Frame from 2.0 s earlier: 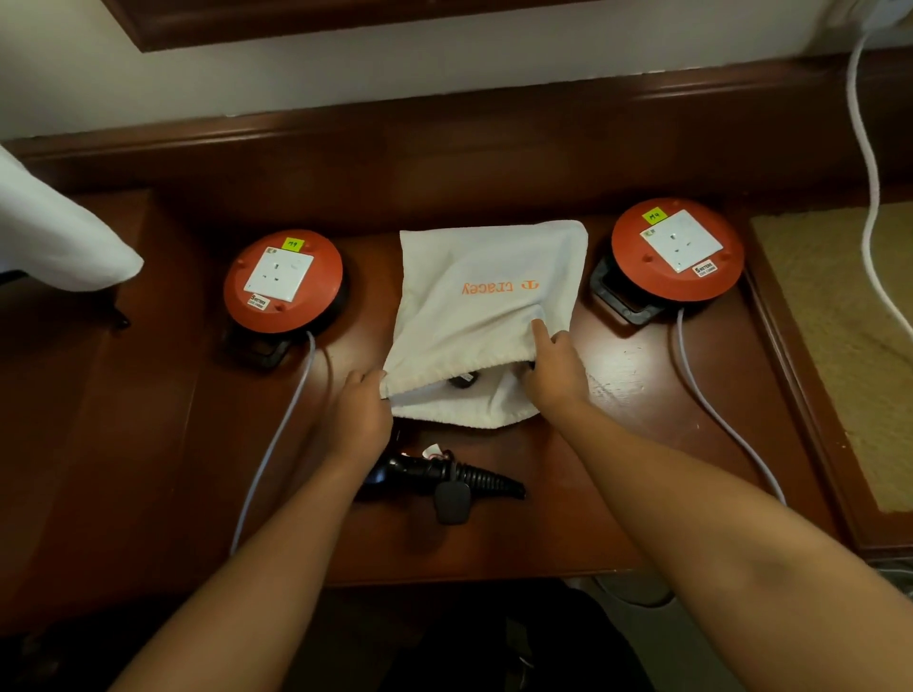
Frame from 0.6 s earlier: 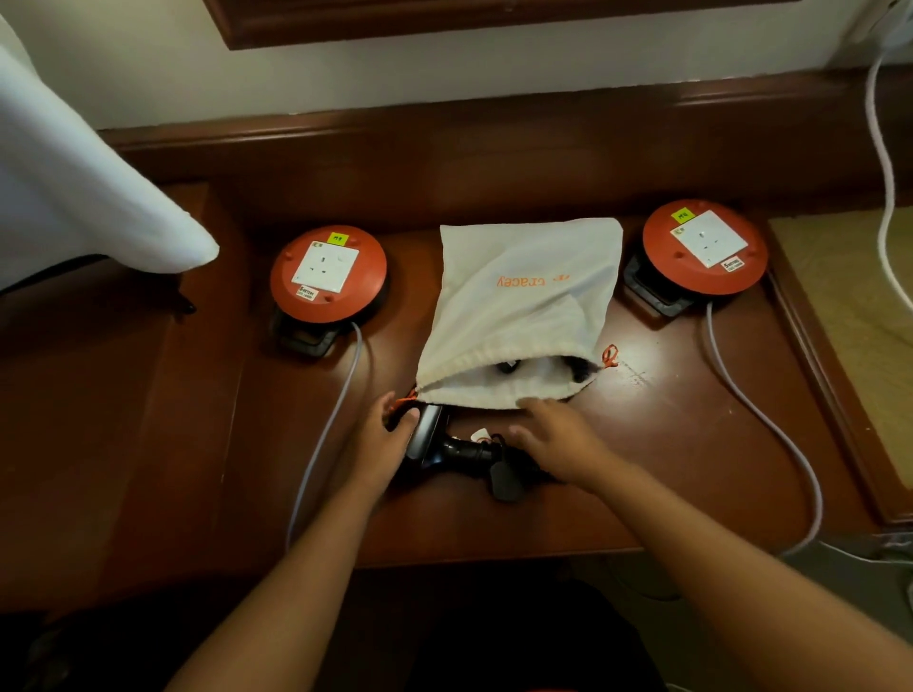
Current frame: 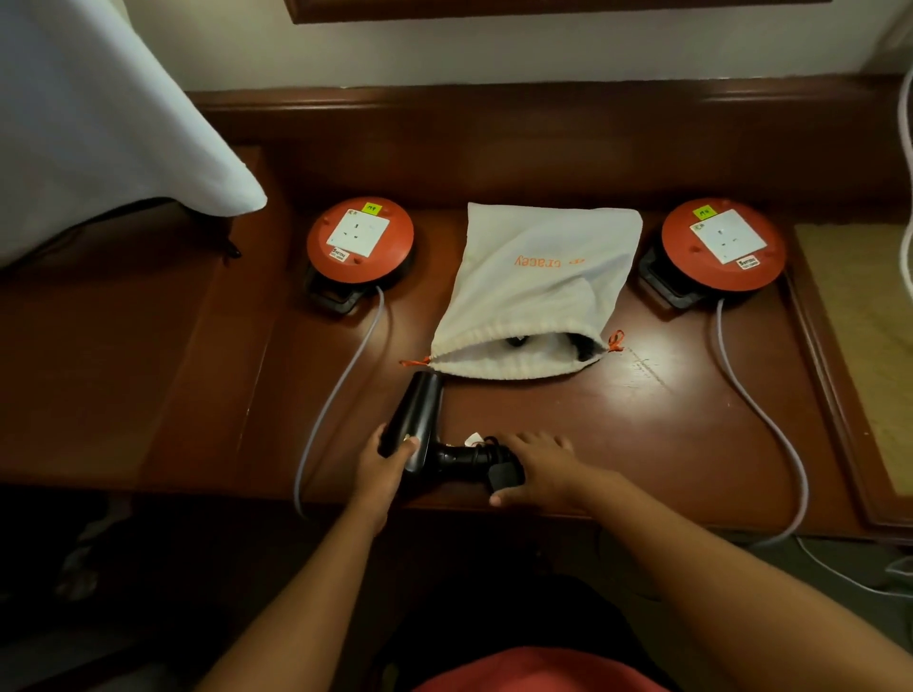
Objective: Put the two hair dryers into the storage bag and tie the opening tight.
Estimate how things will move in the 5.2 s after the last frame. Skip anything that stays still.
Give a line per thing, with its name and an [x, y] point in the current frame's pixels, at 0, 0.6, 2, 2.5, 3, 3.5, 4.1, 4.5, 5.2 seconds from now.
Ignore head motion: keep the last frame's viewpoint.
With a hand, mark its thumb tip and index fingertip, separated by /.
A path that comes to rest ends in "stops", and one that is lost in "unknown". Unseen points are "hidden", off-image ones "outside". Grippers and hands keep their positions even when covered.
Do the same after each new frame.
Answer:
white drawstring storage bag: [535, 290] [535, 290] [532, 287] [549, 292] [546, 285] [553, 287] [553, 277] [547, 278] [530, 256]
black hair dryer: [437, 448] [450, 411] [601, 300] [613, 332] [567, 381] [524, 413] [511, 359] [509, 342] [505, 307]
left hand: [415, 435]/[389, 421] [424, 396]/[401, 376] [523, 284]/[506, 245] [541, 312]/[520, 285] [470, 352]/[469, 350] [475, 327]/[479, 320] [466, 325]/[467, 320] [453, 331]/[451, 313] [453, 320]/[462, 319]
right hand: [489, 497]/[493, 431] [514, 487]/[522, 391] [613, 352]/[649, 321] [656, 384]/[681, 347] [641, 444]/[645, 378] [607, 464]/[601, 389] [579, 394]/[581, 335] [539, 377]/[565, 327] [473, 305]/[528, 300]

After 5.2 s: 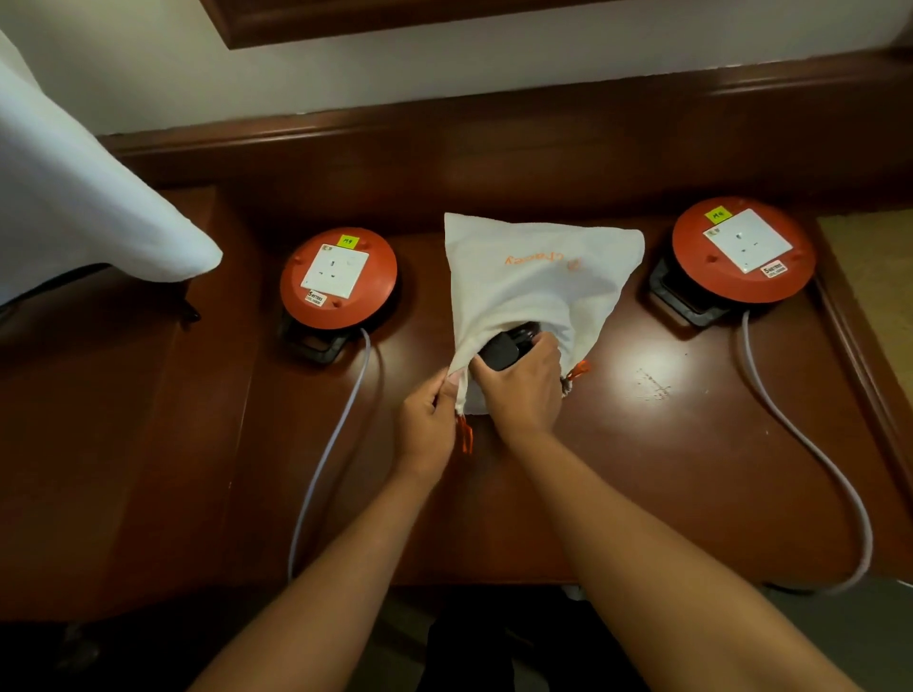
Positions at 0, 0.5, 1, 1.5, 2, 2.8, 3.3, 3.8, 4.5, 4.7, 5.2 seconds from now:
white drawstring storage bag: [531, 293] [500, 282] [505, 285] [531, 310] [532, 318] [523, 327] [534, 321] [536, 329] [541, 340] [539, 348] [540, 348]
black hair dryer: [506, 345] [464, 346] [498, 355] [527, 377] [502, 391] hidden hidden hidden hidden hidden hidden
left hand: [449, 375]/[460, 369] [401, 359]/[408, 347] [419, 382]/[425, 385] [453, 442]/[461, 438] [450, 442]/[453, 465] [460, 457]/[428, 425] [490, 389]/[483, 351] [470, 452]/[432, 406] [442, 449]/[442, 442] [440, 455]/[441, 452] [409, 463]/[413, 472]
right hand: [470, 352]/[532, 338] [431, 360]/[488, 329] [466, 363]/[516, 341] [490, 382]/[534, 352] [499, 420]/[506, 400] [617, 397]/[604, 380] [646, 394]/[646, 405] [636, 427]/[654, 385] [658, 447]/[650, 448] [653, 455]/[642, 459] [653, 455]/[656, 474]

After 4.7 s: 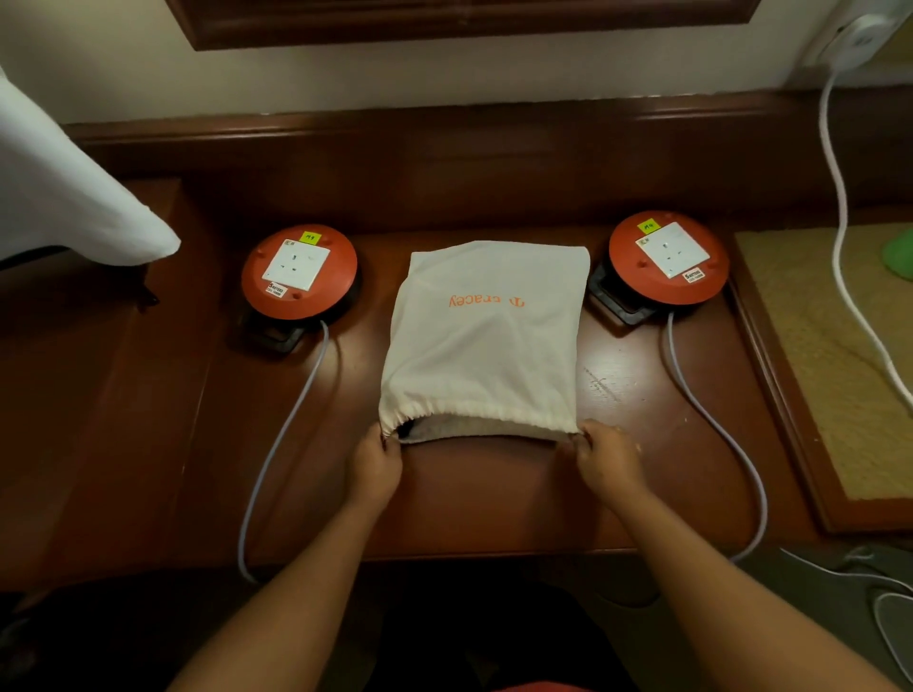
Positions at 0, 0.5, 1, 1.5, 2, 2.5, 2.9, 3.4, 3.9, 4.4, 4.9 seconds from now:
left hand: [391, 438]/[392, 436] [360, 443]/[364, 452] [334, 438]/[338, 448] [327, 432]/[335, 438] [302, 436]/[313, 436] [311, 440]/[320, 442] [383, 444]/[383, 421] [368, 451]/[372, 460] [367, 459]/[355, 431] [420, 450]/[415, 459] [392, 445]/[394, 452]
right hand: [583, 437]/[575, 441] [583, 436]/[583, 452] [616, 434]/[608, 436] [608, 430]/[602, 432] [658, 438]/[658, 437] [661, 454]/[657, 440] [594, 429]/[591, 420] [608, 440]/[597, 448] [605, 438]/[600, 420] [544, 436]/[545, 446] [559, 426]/[562, 441]

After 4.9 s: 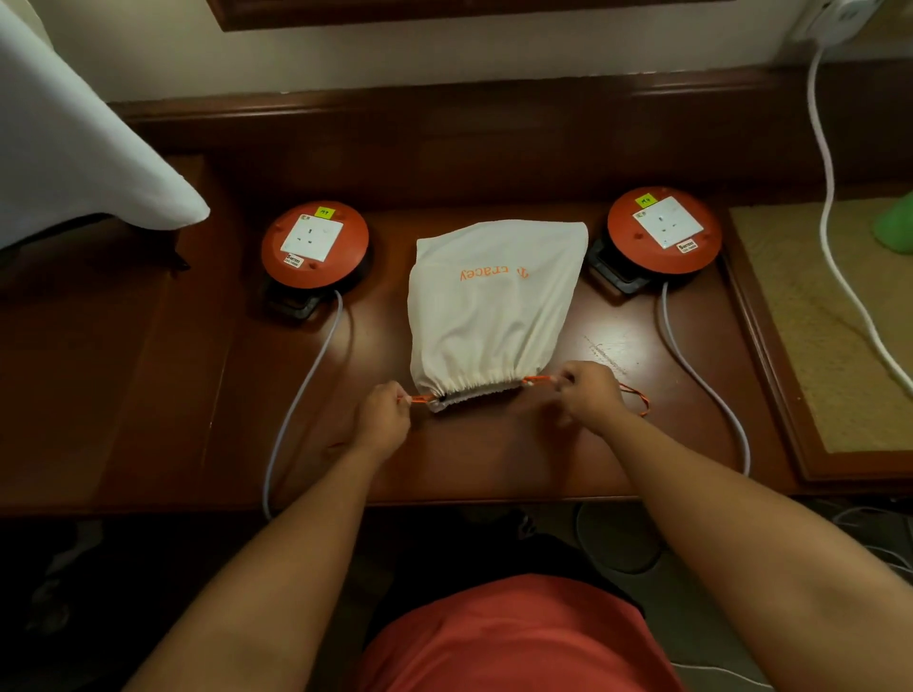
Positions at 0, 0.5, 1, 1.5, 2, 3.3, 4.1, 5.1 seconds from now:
left hand: [403, 400]/[404, 407] [383, 409]/[382, 418] [433, 406]/[429, 406] [441, 403]/[439, 414] [442, 407]/[444, 411] [408, 408]/[409, 414] [402, 418]/[396, 410] [458, 402]/[454, 416]
right hand: [557, 383]/[559, 395] [575, 394]/[578, 406] [523, 382]/[524, 367] [514, 369]/[522, 380] [516, 372]/[516, 378] [504, 378]/[511, 376] [538, 385]/[542, 385] [499, 393]/[508, 411]

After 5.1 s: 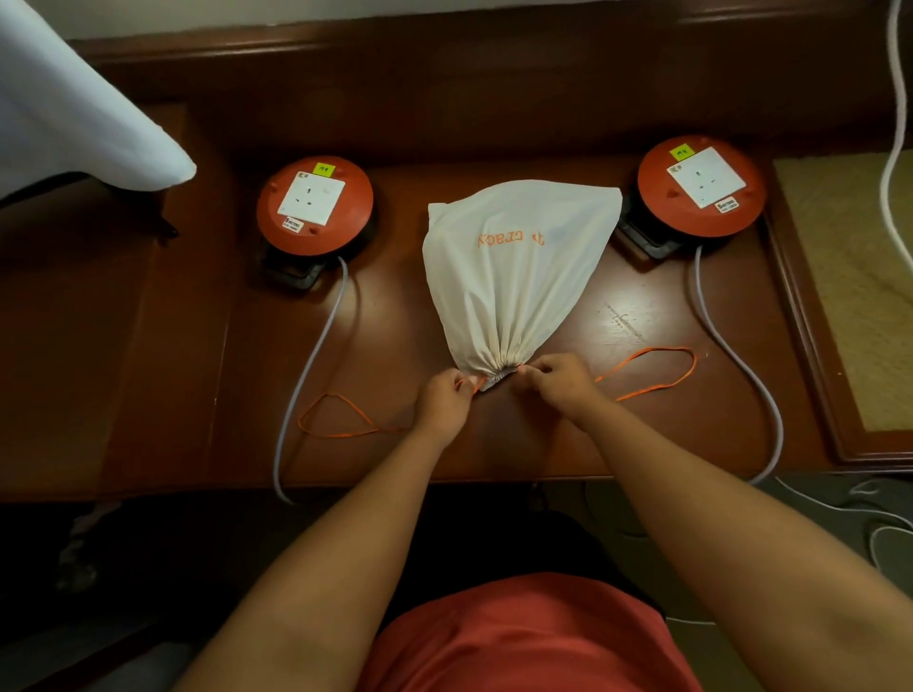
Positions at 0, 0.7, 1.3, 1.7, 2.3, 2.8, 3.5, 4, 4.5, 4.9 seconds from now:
white drawstring storage bag: [514, 273] [516, 275] [515, 275] [515, 276] [527, 276] [519, 274] [515, 268] [517, 267] [507, 251] [494, 225]
left hand: [473, 379]/[470, 393] [452, 364]/[437, 381] [479, 389]/[499, 397] [446, 357]/[461, 356] [494, 248]/[521, 258] [504, 134]/[517, 144] [482, 149]/[482, 153] [452, 228]/[428, 255] [466, 229]/[437, 230] [464, 203]/[433, 204]
right hand: [518, 369]/[527, 387] [572, 364]/[583, 381] [543, 373]/[530, 386] [601, 327]/[557, 331] [579, 249]/[550, 250] [544, 130]/[527, 137] [551, 130]/[548, 140] [574, 225]/[587, 245] [523, 210]/[563, 198] [507, 191]/[542, 183]

